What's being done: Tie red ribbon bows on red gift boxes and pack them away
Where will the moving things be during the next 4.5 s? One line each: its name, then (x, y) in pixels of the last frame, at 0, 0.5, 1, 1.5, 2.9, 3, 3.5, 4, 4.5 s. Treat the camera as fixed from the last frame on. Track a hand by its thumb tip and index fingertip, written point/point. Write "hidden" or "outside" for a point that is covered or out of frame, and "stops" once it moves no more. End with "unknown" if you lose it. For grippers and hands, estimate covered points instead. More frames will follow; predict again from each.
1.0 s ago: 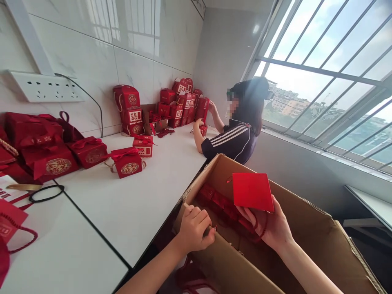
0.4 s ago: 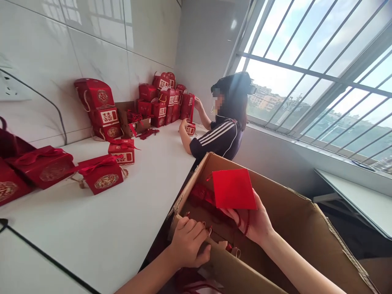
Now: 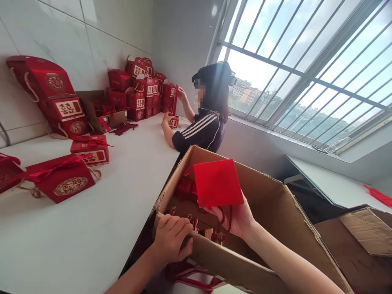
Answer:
large open cardboard box: (239, 220) (235, 216) (233, 216) (230, 212) (216, 202) (214, 198) (209, 195) (190, 219) (190, 219)
red gift box with plain square base: (218, 185) (221, 186) (223, 185) (244, 169) hidden hidden hidden hidden hidden
left hand: (190, 235)/(192, 230) (191, 232)/(193, 227) (190, 233)/(193, 227) (190, 233)/(193, 227) (194, 240)/(193, 233) (196, 239)/(193, 233) (180, 258)/(183, 238) outside unknown
right hand: (227, 182)/(212, 183) (230, 183)/(215, 183) (236, 179)/(224, 178) (250, 171)/(240, 166) unknown

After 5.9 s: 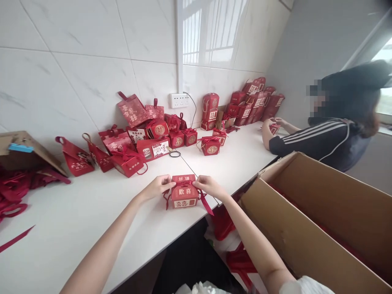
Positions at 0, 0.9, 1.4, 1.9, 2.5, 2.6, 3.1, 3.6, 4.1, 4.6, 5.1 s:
red gift box with gold characters and cord handles: (184, 192) (185, 196) (185, 198) (186, 200) stops
red satin ribbon: (184, 184) (185, 188) (184, 189) (184, 192) stops
left hand: (176, 182)/(169, 186) (171, 189)/(166, 198) (173, 191)/(168, 200) (171, 191)/(171, 199) (170, 191)/(166, 200) stops
right hand: (192, 182)/(199, 187) (199, 186)/(204, 193) (195, 187)/(199, 195) (197, 187)/(200, 193) stops

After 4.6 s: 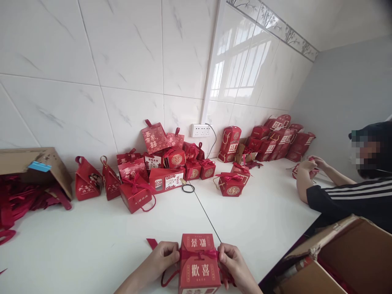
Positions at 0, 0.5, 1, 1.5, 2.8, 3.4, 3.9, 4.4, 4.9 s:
red gift box with gold characters and cord handles: (199, 262) (199, 262) (199, 263) (199, 261) (199, 280) outside outside (204, 278) (206, 271)
red satin ribbon: (199, 254) (199, 254) (199, 254) (199, 253) (200, 260) (208, 237) (208, 268) (197, 260) (200, 254)
left hand: (180, 252)/(172, 263) (180, 253)/(171, 263) (181, 252)/(174, 263) (181, 251)/(174, 263) (144, 247)/(136, 256) (191, 197)/(208, 200) (203, 257)/(185, 258) (192, 260)/(196, 255) (198, 242)/(199, 249)
right hand: (218, 252)/(221, 261) (217, 252)/(222, 262) (218, 253)/(222, 262) (218, 252)/(221, 262) (263, 263)/(266, 266) (239, 212)/(216, 210) (216, 246)/(214, 248) (206, 252)/(204, 258) (210, 254)/(210, 255)

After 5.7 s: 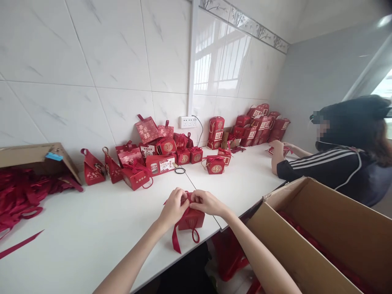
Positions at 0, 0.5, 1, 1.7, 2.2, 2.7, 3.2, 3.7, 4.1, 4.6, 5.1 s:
red satin ribbon: (187, 199) (193, 197) (194, 196) (192, 194) (194, 193) (194, 193) (193, 191) (193, 168) (194, 159) stops
left hand: (186, 199)/(186, 200) (191, 197)/(190, 199) (188, 193)/(188, 194) (163, 185)/(166, 190) (167, 179)/(167, 182) (166, 180)/(167, 180) (168, 164)/(169, 170) (188, 159)/(191, 164) (194, 157)/(194, 163) (194, 155)/(193, 159) (200, 160)/(198, 164)
right hand: (191, 206)/(195, 205) (196, 199)/(198, 201) (202, 193)/(205, 199) (230, 187)/(227, 193) (234, 189)/(232, 192) (233, 191)/(231, 194) (220, 173)/(218, 175) (202, 161)/(201, 164) (202, 163)/(200, 166) (203, 165)/(201, 167) (198, 165)/(201, 166)

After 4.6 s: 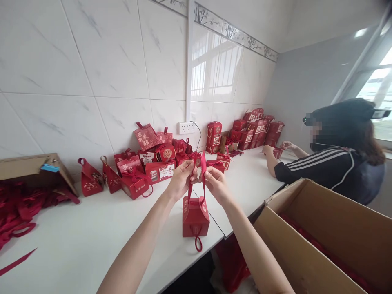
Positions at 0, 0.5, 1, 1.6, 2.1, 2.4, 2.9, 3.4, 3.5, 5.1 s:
red gift box with gold characters and cord handles: (195, 217) (196, 217) (197, 218) (198, 215) (203, 200) (200, 195) (202, 206) (197, 211) (196, 211) (194, 215)
red satin ribbon: (198, 169) (198, 169) (199, 171) (199, 173) (194, 176) (194, 180) (200, 176) (200, 179) (200, 178) (195, 204)
left hand: (196, 163)/(195, 167) (202, 168)/(200, 171) (204, 175)/(205, 172) (204, 166)/(205, 168) (196, 167)/(194, 169) unknown
right hand: (205, 172)/(203, 175) (200, 173)/(203, 174) (200, 173)/(203, 168) (206, 172)/(206, 173) (197, 191)/(194, 182) (194, 185)/(201, 182) (199, 180)/(201, 181) (203, 181)/(201, 179) (206, 178)/(200, 179) (223, 208)/(220, 204)

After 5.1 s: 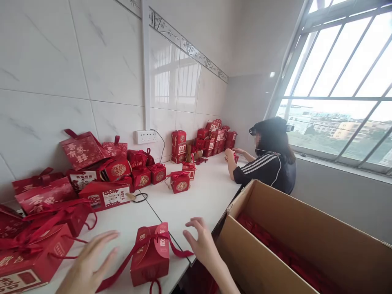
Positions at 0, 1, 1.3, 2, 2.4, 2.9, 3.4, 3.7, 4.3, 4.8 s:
red gift box with gold characters and cord handles: (151, 254) (157, 258) (156, 261) (154, 262) (155, 260) (153, 261) (152, 265) stops
red satin ribbon: (153, 237) (157, 243) (158, 246) (154, 250) (155, 251) (154, 249) (146, 249) (144, 249) (151, 243) (152, 240)
left hand: (116, 249)/(118, 236) (141, 251)/(129, 268) (142, 256)/(131, 271) (135, 260)/(127, 275) (131, 262)/(118, 277) (131, 257)/(118, 274) (134, 260)/(135, 253) (132, 265)/(141, 257) (147, 245)/(150, 248) (154, 235)/(150, 236)
right hand: (187, 232)/(184, 228) (170, 230)/(174, 251) (167, 240)/(179, 247) (169, 247)/(175, 250) (173, 243)/(180, 249) (175, 235)/(177, 244) (152, 237)/(149, 245) (155, 240)/(146, 243) (151, 243)/(148, 245) (149, 245)/(162, 232)

